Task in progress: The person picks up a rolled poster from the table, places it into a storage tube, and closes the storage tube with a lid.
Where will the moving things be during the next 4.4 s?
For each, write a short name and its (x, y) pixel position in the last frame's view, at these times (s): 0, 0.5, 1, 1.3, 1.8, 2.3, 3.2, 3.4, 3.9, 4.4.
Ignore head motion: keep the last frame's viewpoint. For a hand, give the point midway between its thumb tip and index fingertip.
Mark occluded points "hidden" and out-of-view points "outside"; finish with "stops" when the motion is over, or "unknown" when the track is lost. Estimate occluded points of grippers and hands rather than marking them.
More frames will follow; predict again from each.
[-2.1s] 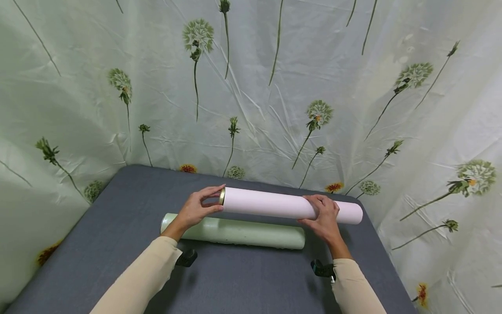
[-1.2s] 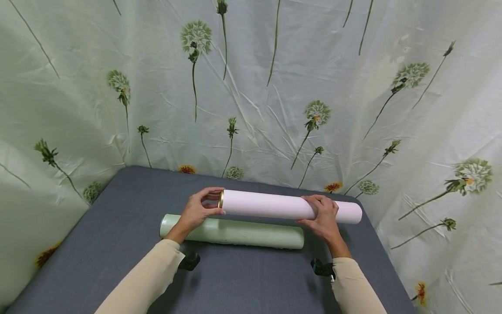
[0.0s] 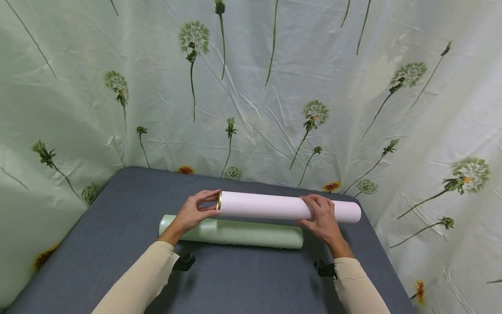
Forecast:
left hand: (217, 202) (218, 202) (219, 204) (219, 205) (219, 205) (220, 203) (218, 207) (218, 207) (219, 208) (230, 212)

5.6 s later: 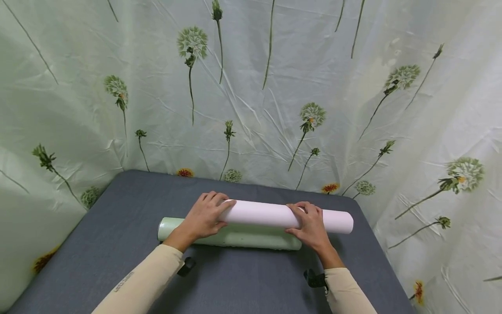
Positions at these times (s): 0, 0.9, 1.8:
pink storage tube: (283, 215) (260, 233) (241, 254)
left hand: (228, 215) (201, 235) (181, 255)
right hand: (284, 221) (262, 238) (243, 259)

